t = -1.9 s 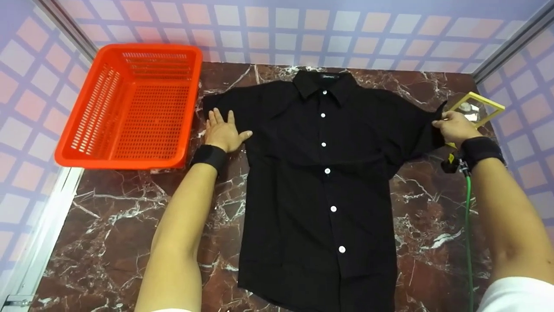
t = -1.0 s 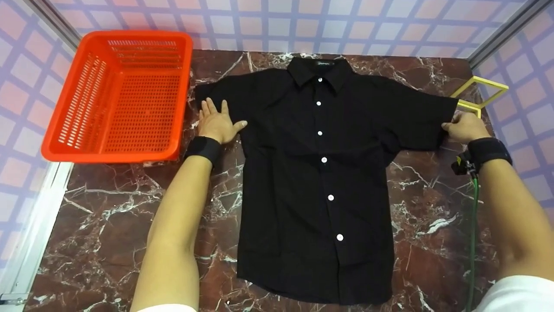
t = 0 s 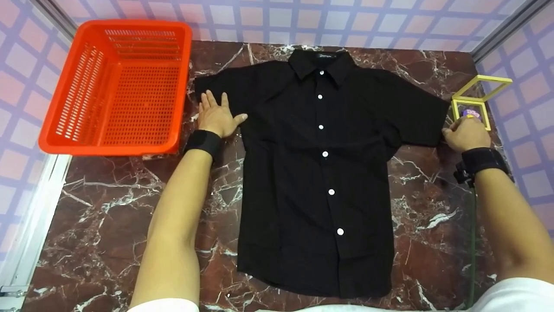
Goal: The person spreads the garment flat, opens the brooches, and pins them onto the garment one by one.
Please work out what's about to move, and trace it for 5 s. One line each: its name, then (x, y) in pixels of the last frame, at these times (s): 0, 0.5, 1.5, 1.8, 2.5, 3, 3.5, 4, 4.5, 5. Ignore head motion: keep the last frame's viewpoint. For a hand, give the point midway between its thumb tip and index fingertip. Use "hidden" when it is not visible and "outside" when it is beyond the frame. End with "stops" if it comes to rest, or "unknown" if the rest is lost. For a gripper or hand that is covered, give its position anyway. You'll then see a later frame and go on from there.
right hand: (444, 128) (422, 118) (385, 113) (379, 114) (378, 114) (378, 113) (378, 111) (398, 110) (395, 137) (407, 150)

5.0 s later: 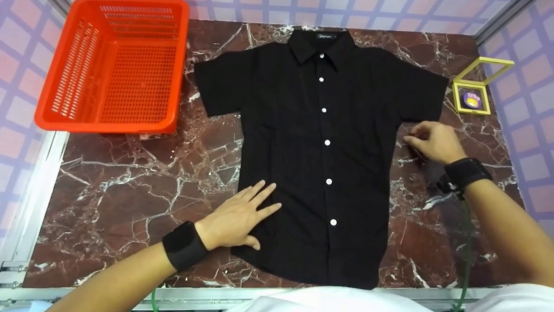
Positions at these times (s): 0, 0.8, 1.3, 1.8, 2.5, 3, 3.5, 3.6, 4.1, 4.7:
right hand: (406, 133) (392, 119) (406, 124) (395, 151) (407, 176) (404, 185) (418, 204) (417, 203) (425, 199) (414, 217)

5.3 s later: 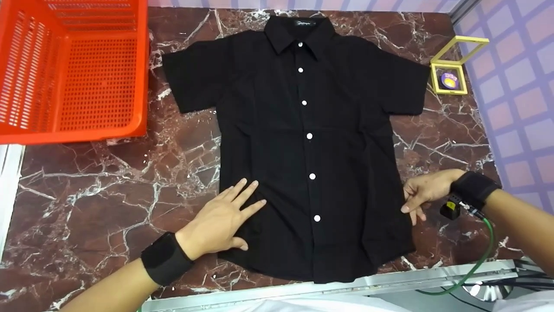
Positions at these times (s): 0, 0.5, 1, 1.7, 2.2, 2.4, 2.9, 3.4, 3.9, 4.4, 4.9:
round purple and yellow brooch: (449, 81) (449, 81) (451, 78) (455, 77) (447, 70) (448, 70) (427, 67) (402, 71) (394, 71) (384, 70) (377, 67)
left hand: (254, 221) (253, 221) (248, 214) (233, 205) (236, 192) (241, 180) (268, 123) (299, 92) (315, 74) (331, 70) (339, 77)
right hand: (404, 211) (411, 157) (446, 83) (450, 73) (445, 66) (444, 66) (423, 63) (395, 68) (386, 68) (374, 67) (367, 65)

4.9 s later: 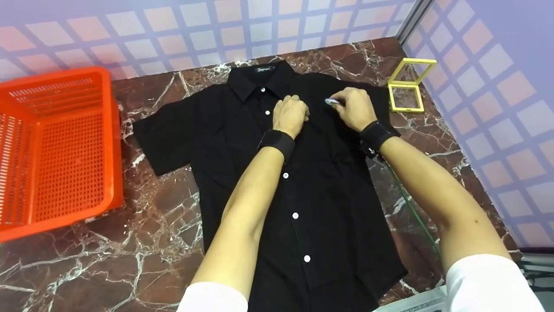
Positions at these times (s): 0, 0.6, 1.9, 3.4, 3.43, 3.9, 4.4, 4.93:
round purple and yellow brooch: (334, 102) (324, 105) (317, 110) (314, 110) stops
left hand: (305, 113) (303, 110) (303, 106) (304, 117) (303, 117) (302, 119) (301, 122) (300, 123)
right hand: (328, 99) (319, 101) (312, 108) stops

